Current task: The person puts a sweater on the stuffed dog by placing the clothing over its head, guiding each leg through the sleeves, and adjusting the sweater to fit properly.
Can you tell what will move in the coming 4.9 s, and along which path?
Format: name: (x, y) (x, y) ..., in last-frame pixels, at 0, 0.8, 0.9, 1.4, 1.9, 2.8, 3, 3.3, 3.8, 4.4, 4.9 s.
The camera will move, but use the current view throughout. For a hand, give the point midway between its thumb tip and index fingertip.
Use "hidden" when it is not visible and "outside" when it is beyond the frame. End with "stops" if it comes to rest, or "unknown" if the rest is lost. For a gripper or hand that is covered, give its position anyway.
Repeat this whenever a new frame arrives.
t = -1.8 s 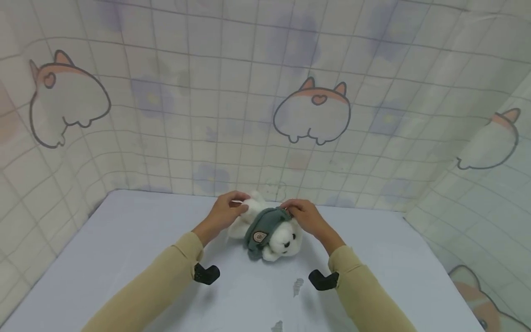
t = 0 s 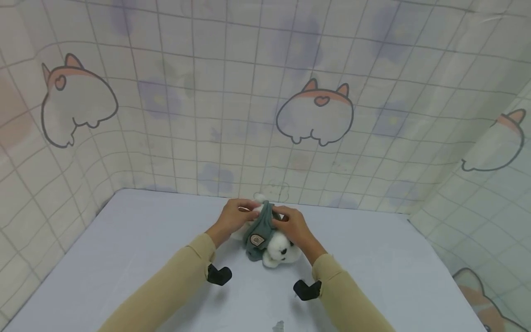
green toy sweater with patch: (261, 231) (257, 234) (256, 235) (251, 231) (256, 229) (273, 218) (275, 229) (273, 227) (274, 228) (278, 230) (277, 231)
left hand: (259, 208) (258, 210) (255, 210) (242, 212) (239, 207) (245, 209) (249, 209) (254, 208) (258, 214) (270, 217) (275, 216)
right hand: (270, 212) (266, 214) (265, 215) (273, 211) (273, 205) (290, 227) (282, 239) (284, 237) (290, 212) (287, 223) (275, 214)

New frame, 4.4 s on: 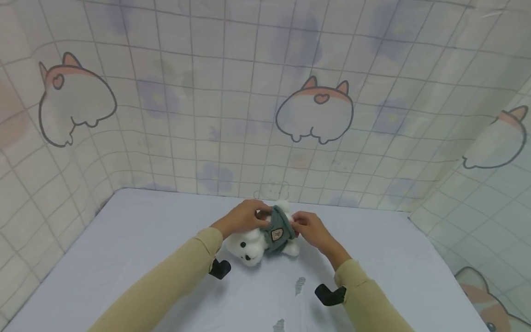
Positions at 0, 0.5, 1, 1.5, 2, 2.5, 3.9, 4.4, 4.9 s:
white stuffed dog: (264, 235) (264, 237) (263, 235) (264, 235) (262, 236) (264, 230) (279, 228) stops
green toy sweater with patch: (278, 229) (278, 230) (277, 230) (278, 232) (276, 232) (276, 227) (277, 216) stops
left hand: (271, 216) (275, 215) (274, 208) (274, 208) (258, 210) (251, 204) (268, 218) stops
right hand: (288, 222) (275, 213) (280, 220) (289, 203) (270, 210) (280, 211) (284, 216) (290, 215) (289, 217)

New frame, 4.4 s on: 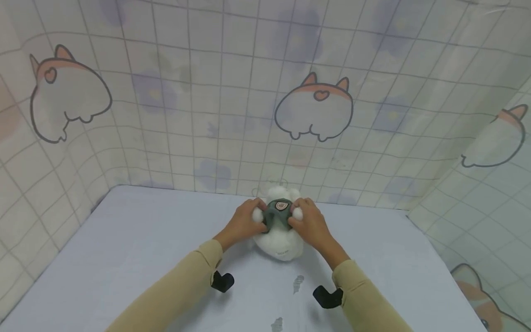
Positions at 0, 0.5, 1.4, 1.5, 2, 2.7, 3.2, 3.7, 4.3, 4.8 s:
white stuffed dog: (279, 225) (278, 226) (271, 223) (271, 223) (269, 224) (267, 224) (267, 224) (268, 224) (271, 223) (277, 220)
green toy sweater with patch: (278, 213) (276, 213) (269, 209) (269, 209) (267, 210) (264, 211) (263, 211) (263, 211) (270, 208) (277, 208)
left hand: (265, 217) (263, 216) (257, 215) (257, 216) (255, 216) (252, 206) (249, 213) (247, 208) (257, 210) (259, 208)
right hand: (289, 214) (288, 215) (279, 212) (277, 213) (274, 217) (271, 217) (271, 218) (272, 218) (283, 213) (294, 216)

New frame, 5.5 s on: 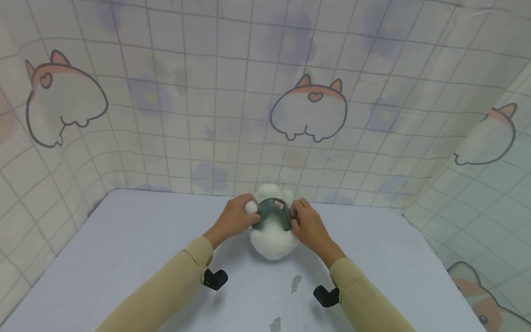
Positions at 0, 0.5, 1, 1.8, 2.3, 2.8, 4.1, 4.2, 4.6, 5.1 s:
white stuffed dog: (273, 223) (274, 225) (265, 222) (253, 222) (246, 221) (249, 221) (272, 209) stops
green toy sweater with patch: (272, 210) (276, 212) (265, 208) (247, 208) (248, 207) (250, 210) (271, 212) stops
left hand: (258, 212) (262, 212) (249, 209) (243, 226) (238, 212) (239, 212) (253, 207) (252, 208) (251, 211) (258, 224)
right hand: (292, 216) (291, 218) (290, 212) (265, 217) (256, 216) (259, 216) (277, 206) (275, 209) (279, 215) (276, 222)

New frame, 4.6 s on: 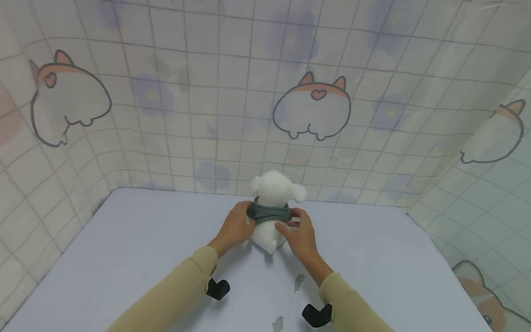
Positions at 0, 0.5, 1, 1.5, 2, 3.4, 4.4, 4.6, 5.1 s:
white stuffed dog: (270, 210) (271, 210) (271, 214) (272, 218) (271, 214) (271, 210) (281, 208) (283, 207) (290, 206)
green toy sweater with patch: (270, 213) (270, 212) (269, 219) (269, 226) (269, 224) (269, 223) (281, 220) (282, 218) (287, 210)
left hand: (254, 210) (261, 223) (258, 230) (251, 236) (252, 236) (256, 218) (266, 218) (264, 210) (253, 198)
right hand: (282, 214) (279, 221) (281, 226) (281, 239) (281, 238) (278, 216) (284, 215) (286, 213) (291, 211)

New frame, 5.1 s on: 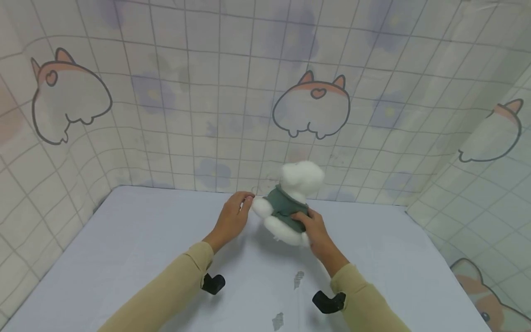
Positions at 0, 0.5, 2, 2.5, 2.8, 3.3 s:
white stuffed dog: (290, 204) (289, 205) (278, 196) (277, 192) (272, 195) (266, 201)
green toy sweater with patch: (287, 208) (293, 199) (277, 199) (276, 208) (269, 214) (265, 217)
left hand: (253, 196) (259, 192) (262, 202) (265, 197) (261, 200) (257, 203)
right hand: (291, 209) (295, 207) (286, 196) (281, 201) (279, 204) (272, 208)

